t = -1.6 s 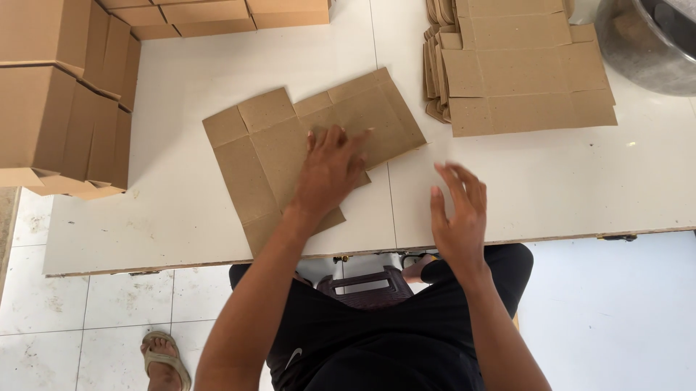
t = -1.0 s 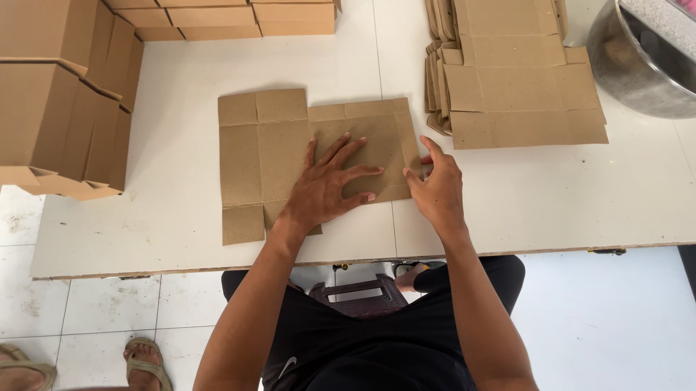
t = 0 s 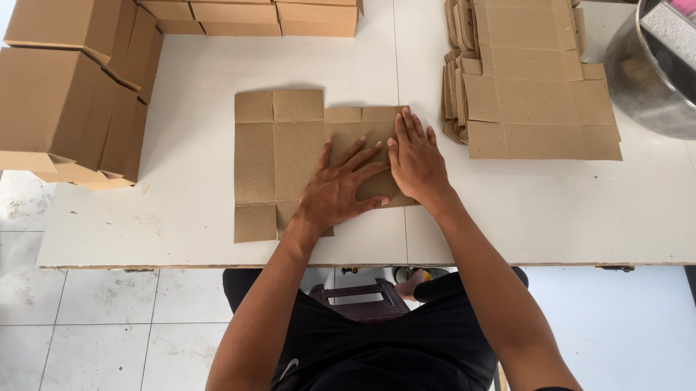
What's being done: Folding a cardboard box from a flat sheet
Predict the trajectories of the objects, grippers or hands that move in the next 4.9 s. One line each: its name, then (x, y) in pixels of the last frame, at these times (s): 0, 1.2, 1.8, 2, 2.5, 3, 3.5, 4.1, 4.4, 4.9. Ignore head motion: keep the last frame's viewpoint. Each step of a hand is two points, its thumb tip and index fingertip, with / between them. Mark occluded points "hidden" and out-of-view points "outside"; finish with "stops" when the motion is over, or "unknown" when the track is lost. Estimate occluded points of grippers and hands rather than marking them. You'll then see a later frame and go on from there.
left hand: (388, 201)/(390, 166) (370, 167)/(361, 131) (361, 174)/(352, 138) (359, 172)/(351, 138) (359, 171)/(350, 138) (361, 172)/(351, 138) (361, 172)/(345, 135) (361, 172)/(344, 134) (360, 172)/(344, 136) (358, 150)/(347, 121)
right hand: (391, 141)/(397, 119) (395, 253)/(408, 216) (413, 141)/(401, 130) (422, 134)/(407, 101) (393, 156)/(403, 130) (408, 133)/(404, 114) (366, 159)/(356, 131) (390, 165)/(401, 146) (373, 150)/(374, 126) (374, 141)/(371, 116)

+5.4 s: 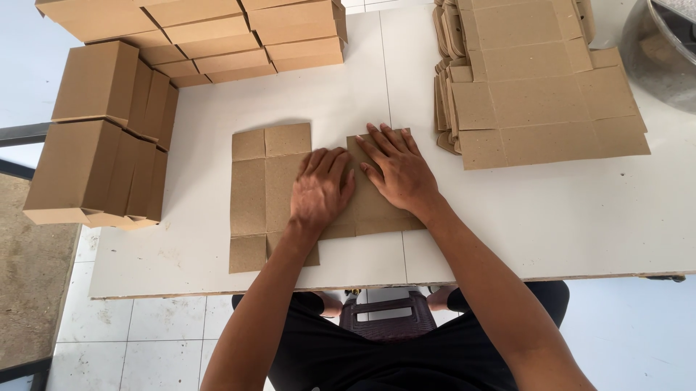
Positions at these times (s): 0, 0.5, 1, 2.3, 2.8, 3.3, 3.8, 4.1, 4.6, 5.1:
left hand: (353, 172)/(349, 157) (321, 179)/(317, 159) (314, 147)/(305, 124) (273, 182)/(278, 188) (274, 175)/(276, 180) (259, 145)/(254, 129) (261, 186)/(277, 162) (252, 176)/(251, 157) (237, 180)/(230, 161) (230, 151)/(234, 140)

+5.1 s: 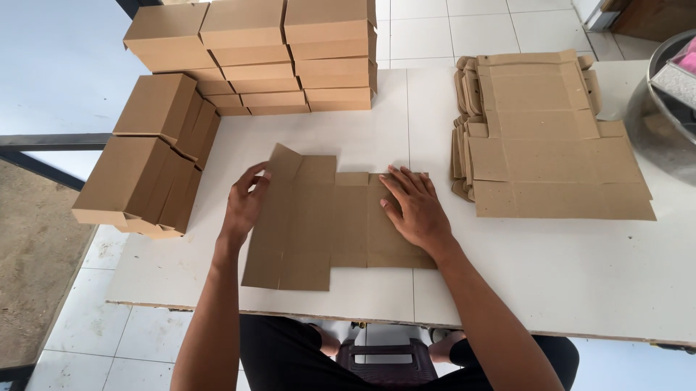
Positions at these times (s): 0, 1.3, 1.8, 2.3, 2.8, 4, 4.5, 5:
brown cardboard box blank: (339, 220) (354, 222) (353, 225) (350, 226) (338, 228) (364, 221) stops
left hand: (263, 174)/(267, 165) (326, 293)/(310, 253) (332, 350)/(314, 303) (362, 299)/(352, 257) (314, 254)/(306, 232) (329, 261)/(309, 226) (337, 236)/(303, 199) (314, 241)/(316, 202)
right hand: (382, 202)/(381, 178) (385, 201)/(383, 177) (381, 204)/(377, 179) (382, 205)/(378, 179) (400, 192)/(392, 176) (405, 245)/(437, 224) (412, 237)/(418, 218) (418, 237)/(422, 197)

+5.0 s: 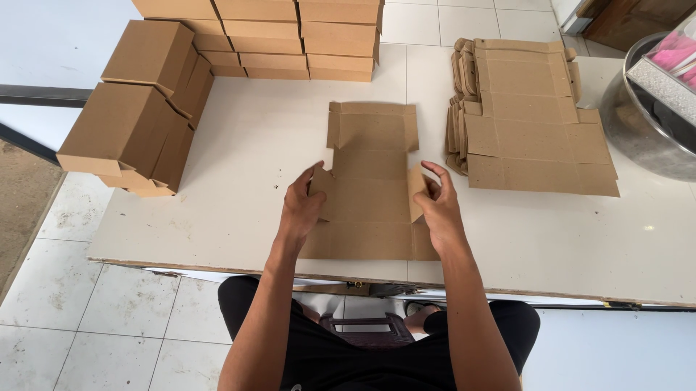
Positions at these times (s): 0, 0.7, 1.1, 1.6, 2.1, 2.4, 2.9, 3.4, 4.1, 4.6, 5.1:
brown cardboard box blank: (370, 186) (370, 187) (370, 190) (372, 185) (377, 185) (379, 175) (378, 162) (377, 167) (381, 172) (386, 157) (391, 154)
left hand: (317, 203)/(319, 166) (338, 192)/(340, 169) (334, 194)/(331, 162) (353, 181)/(342, 166) (350, 171)/(352, 166) (351, 138)/(354, 134) (346, 121)/(348, 118) (349, 136)/(328, 113) (326, 199)/(322, 186) (333, 140)/(330, 145) (356, 143)/(361, 123)
right hand: (418, 204)/(423, 166) (406, 210)/(409, 167) (404, 202)/(409, 168) (406, 194)/(419, 165) (413, 187)/(420, 164) (411, 155)/(425, 133) (409, 132)/(412, 123) (414, 131)/(415, 128) (420, 132)/(417, 132) (421, 138)/(417, 135) (430, 140)/(421, 123)

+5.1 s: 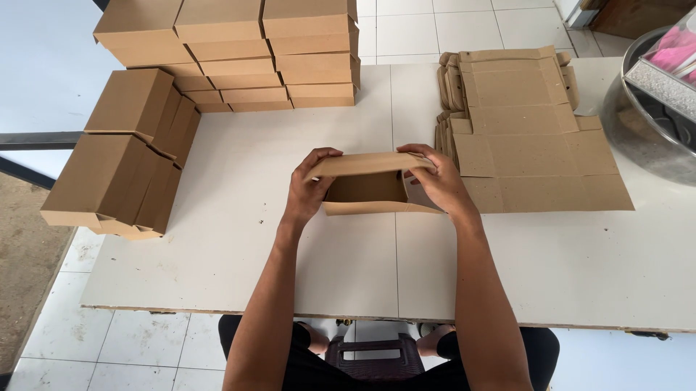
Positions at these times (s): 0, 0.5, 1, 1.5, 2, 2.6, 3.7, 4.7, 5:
brown cardboard box blank: (372, 182) (362, 172) (349, 162) (355, 167) (361, 184) (367, 181) (358, 177) (354, 167) (360, 161)
left hand: (335, 174)/(338, 153) (320, 163)/(326, 169) (307, 158)/(313, 165) (315, 159)/(321, 159) (315, 170)/(324, 156) (331, 190)/(321, 149) (326, 180)/(317, 149) (330, 175)/(313, 156) (326, 172)/(314, 153)
right hand: (410, 166)/(400, 149) (442, 158)/(430, 136) (436, 152)/(429, 152) (396, 170)/(406, 158) (420, 153)/(418, 170) (415, 179)/(409, 174) (389, 170)/(393, 141) (389, 166)/(390, 154) (403, 160)/(401, 150)

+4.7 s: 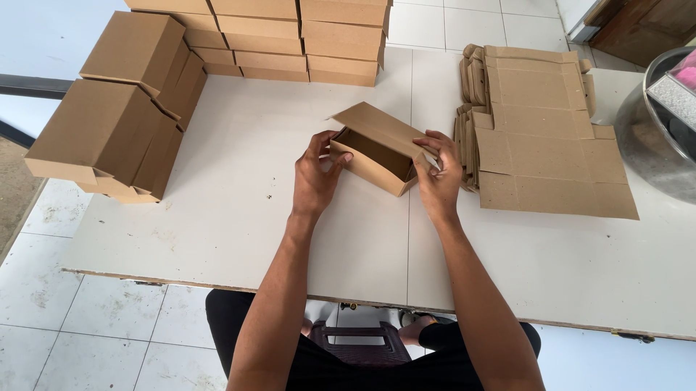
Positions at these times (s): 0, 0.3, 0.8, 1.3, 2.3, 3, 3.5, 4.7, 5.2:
brown cardboard box blank: (378, 150) (384, 144) (373, 151) (383, 143) (370, 150) (371, 155) (388, 150) (372, 170) (368, 159)
left hand: (352, 155)/(335, 134) (348, 152)/(337, 131) (336, 153)/(330, 125) (385, 205)/(356, 132) (381, 194)/(351, 137) (380, 192)/(353, 141) (377, 188)/(357, 148) (349, 194)/(350, 149) (351, 184)/(342, 140)
right hand: (414, 153)/(418, 140) (428, 148)/(426, 138) (414, 152)/(408, 139) (428, 158)/(420, 155) (413, 157)/(398, 142) (408, 164)/(399, 147) (436, 157)/(428, 153) (432, 163)/(425, 138) (440, 148)/(423, 151)

